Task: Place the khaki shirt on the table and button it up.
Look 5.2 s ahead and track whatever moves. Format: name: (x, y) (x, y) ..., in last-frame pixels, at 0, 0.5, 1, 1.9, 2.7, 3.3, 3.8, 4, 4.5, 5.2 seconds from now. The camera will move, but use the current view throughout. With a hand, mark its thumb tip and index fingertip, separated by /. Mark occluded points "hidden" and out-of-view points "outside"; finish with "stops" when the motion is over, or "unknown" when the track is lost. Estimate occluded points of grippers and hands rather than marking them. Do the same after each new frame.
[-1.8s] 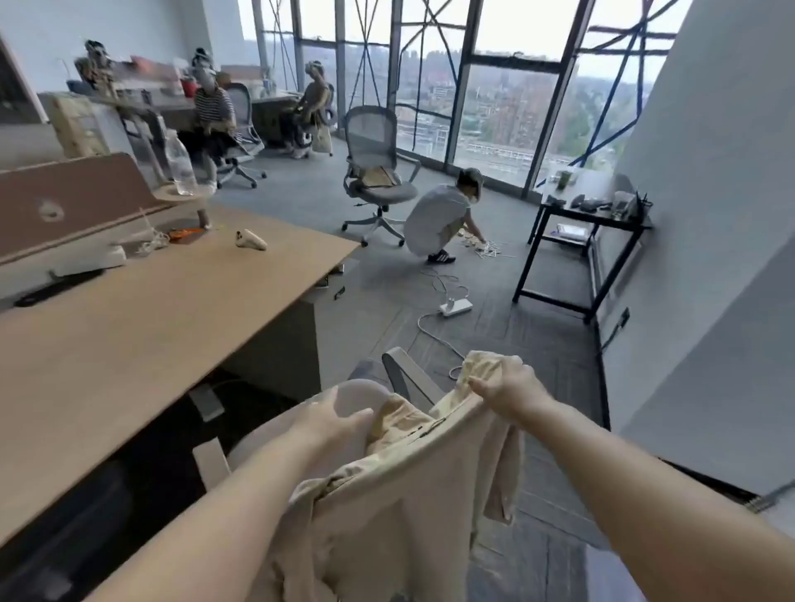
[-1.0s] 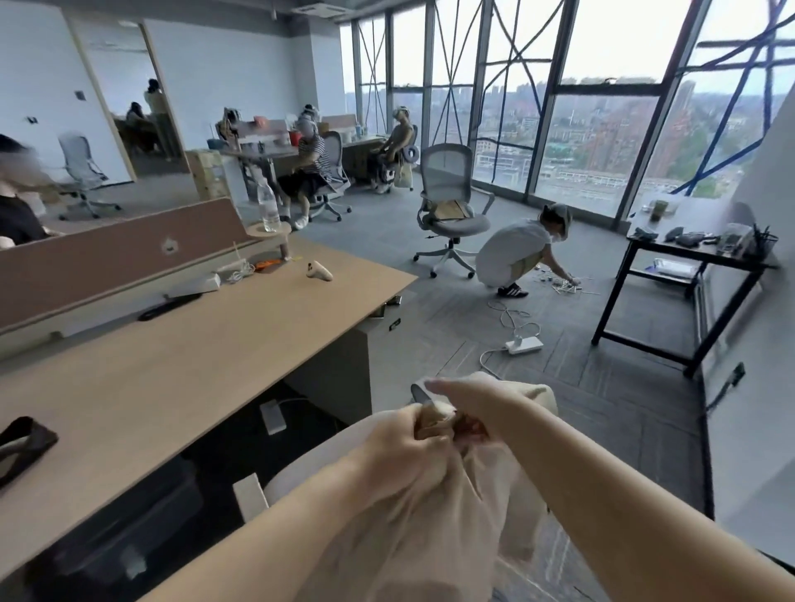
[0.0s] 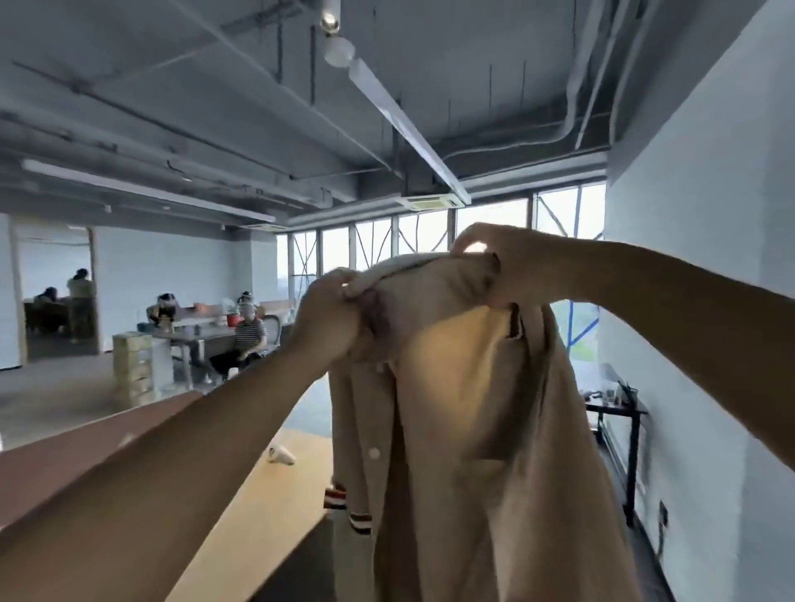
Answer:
khaki button-up shirt: (466, 447) (169, 494) outside (75, 542) outside outside outside outside outside outside
left hand: (369, 288)/(376, 290) (76, 280)/(86, 264) outside outside outside outside outside outside outside outside
right hand: (487, 303)/(449, 262) (298, 331)/(300, 317) (170, 413)/(170, 418) (139, 431)/(148, 433) outside outside/(162, 600) outside outside outside outside

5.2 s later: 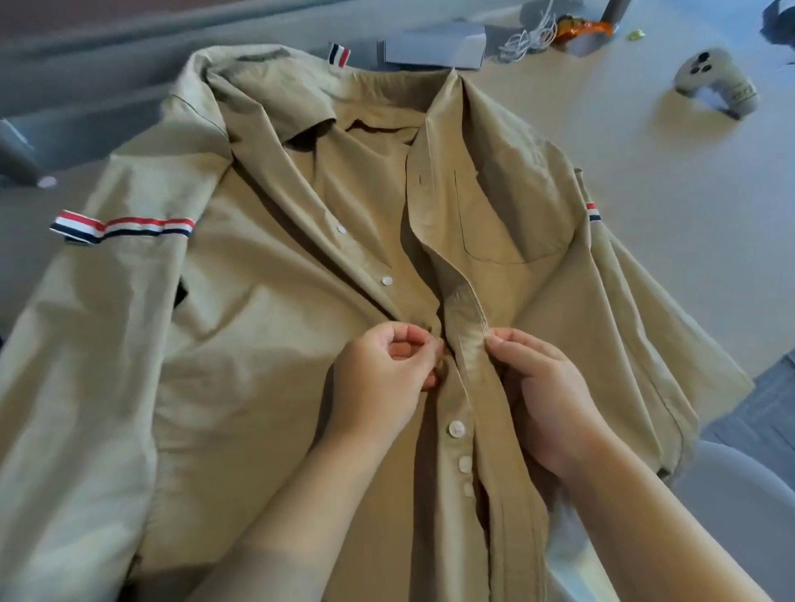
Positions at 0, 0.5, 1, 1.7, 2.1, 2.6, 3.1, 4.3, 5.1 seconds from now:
khaki button-up shirt: (391, 310) (397, 319) (411, 340) (422, 342) (417, 334) (416, 350) (414, 355) (408, 355) (408, 349)
left hand: (437, 338)/(433, 341) (430, 347)/(429, 340) (438, 377)/(447, 362) (457, 375)/(458, 365) (455, 384)/(447, 360) (457, 383)/(453, 370) (447, 380)/(456, 386) (423, 377)/(449, 382) (435, 373)/(456, 374)
right hand: (480, 341)/(464, 344) (461, 384)/(454, 335) (477, 402)/(464, 323) (489, 369)/(472, 317) (482, 358)/(493, 327) (476, 373)/(469, 377) (452, 379)/(454, 376) (457, 416)/(419, 401) (452, 392)/(446, 383)

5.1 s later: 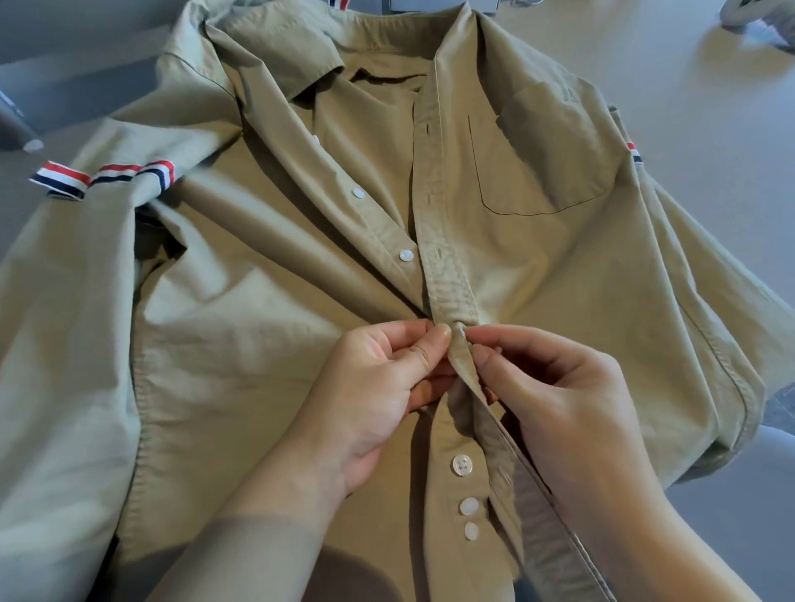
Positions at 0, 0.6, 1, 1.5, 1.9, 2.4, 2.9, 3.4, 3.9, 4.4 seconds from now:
khaki button-up shirt: (416, 304) (409, 304) (411, 303) (413, 306) (398, 298) (385, 285) (381, 258) (387, 210) (405, 207) (409, 191)
left hand: (448, 332)/(473, 334) (452, 344)/(472, 342) (443, 345)/(473, 337) (447, 347)/(476, 339) (422, 313)/(417, 304) (302, 106)/(300, 103) (323, 135)/(295, 122) (370, 118)/(379, 113) (398, 103)/(395, 94) (417, 113)/(417, 102)
right hand: (468, 352)/(461, 340) (457, 353)/(455, 340) (454, 343)/(453, 342) (457, 330)/(451, 343) (458, 334)/(452, 348) (446, 178)/(432, 181) (417, 133)/(438, 115) (414, 124)/(427, 116) (440, 116)/(441, 110) (406, 86)/(417, 101)

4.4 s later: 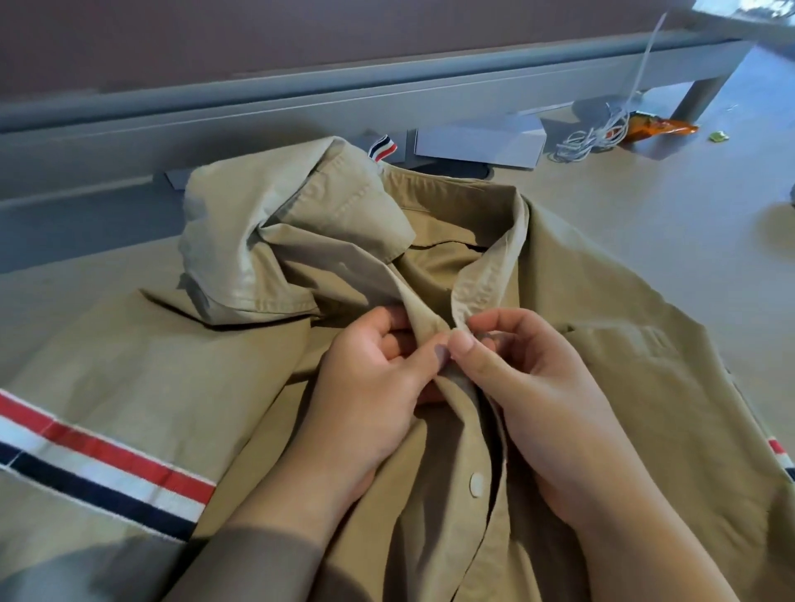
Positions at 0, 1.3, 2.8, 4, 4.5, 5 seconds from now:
khaki button-up shirt: (435, 478) (432, 476) (423, 476) stops
left hand: (450, 336)/(450, 312) (457, 339)/(472, 352) (450, 351)/(472, 364) (448, 347)/(467, 366) (445, 340)/(466, 365) (449, 344)/(459, 370)
right hand: (443, 330)/(453, 325) (479, 342)/(468, 324) (452, 347)/(439, 342) (454, 346)/(450, 355) (455, 336)/(452, 342) (459, 343)/(453, 352)

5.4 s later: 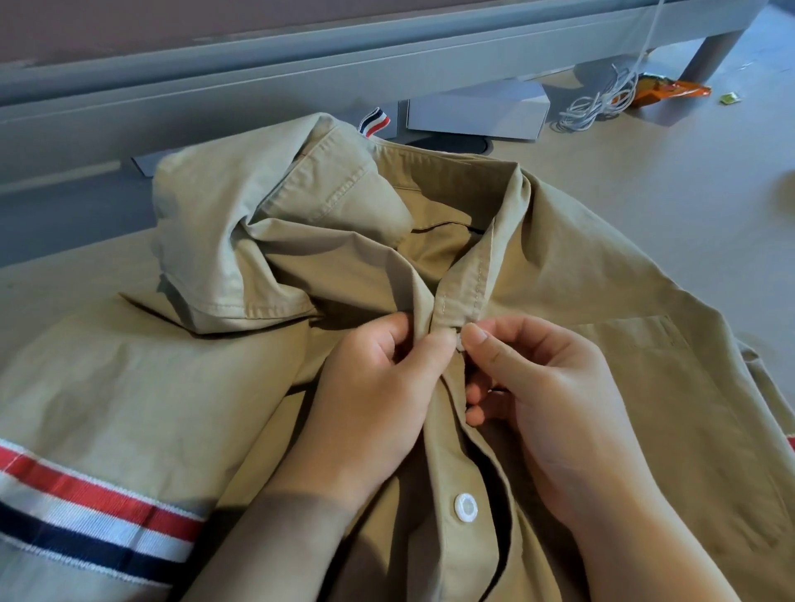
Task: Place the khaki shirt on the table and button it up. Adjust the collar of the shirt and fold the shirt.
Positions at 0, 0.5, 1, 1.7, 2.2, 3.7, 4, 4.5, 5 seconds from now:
khaki button-up shirt: (429, 478) (417, 495) (409, 483) (381, 471) (373, 529) (358, 581) (370, 526) (383, 430) (478, 340)
left hand: (457, 323)/(471, 357) (381, 292)/(379, 310) (152, 185)/(120, 221) (226, 247)/(212, 244) (131, 230)/(63, 219) outside (278, 224)/(250, 148) (202, 8)/outside outside
right hand: (459, 333)/(452, 352) (472, 314)/(465, 326) (497, 173)/(531, 175) (437, 264)/(466, 275) (481, 289)/(483, 298) (492, 240)/(469, 246) (400, 269)/(444, 221) (403, 208)/(421, 146) outside

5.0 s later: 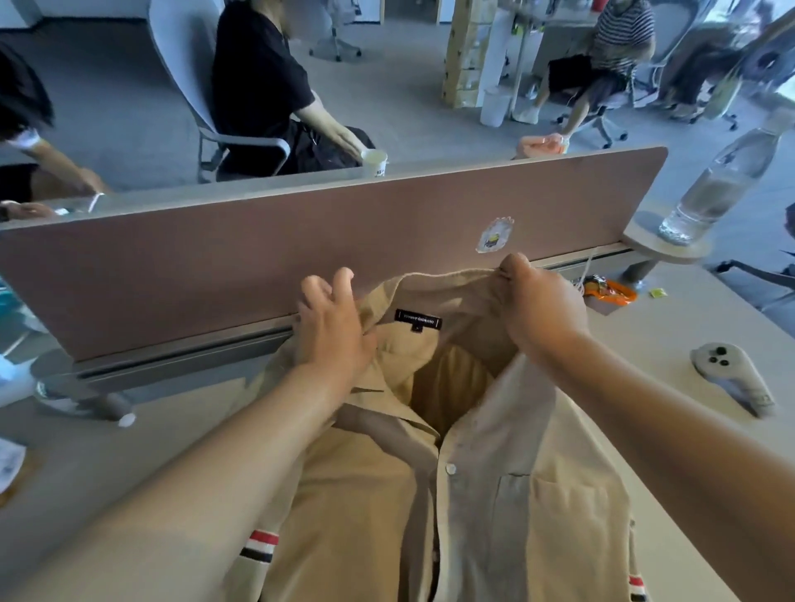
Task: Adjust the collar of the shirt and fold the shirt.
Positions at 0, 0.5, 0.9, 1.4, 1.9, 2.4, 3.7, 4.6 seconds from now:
khaki button-up shirt: (435, 503) (430, 522) (427, 514) (425, 508) (425, 495) (423, 485) (416, 518) outside
left hand: (376, 323)/(350, 283) (489, 427)/(461, 421) (481, 433)/(454, 425) (465, 358)/(475, 361) (460, 331)/(466, 352) (441, 305)/(448, 309) (387, 390)/(362, 365) outside
right hand: (511, 286)/(506, 276) (479, 299)/(474, 296) (489, 291)/(487, 288) (502, 397)/(500, 406) (508, 401)/(513, 403) (517, 352)/(514, 353) (457, 425)/(467, 393) outside

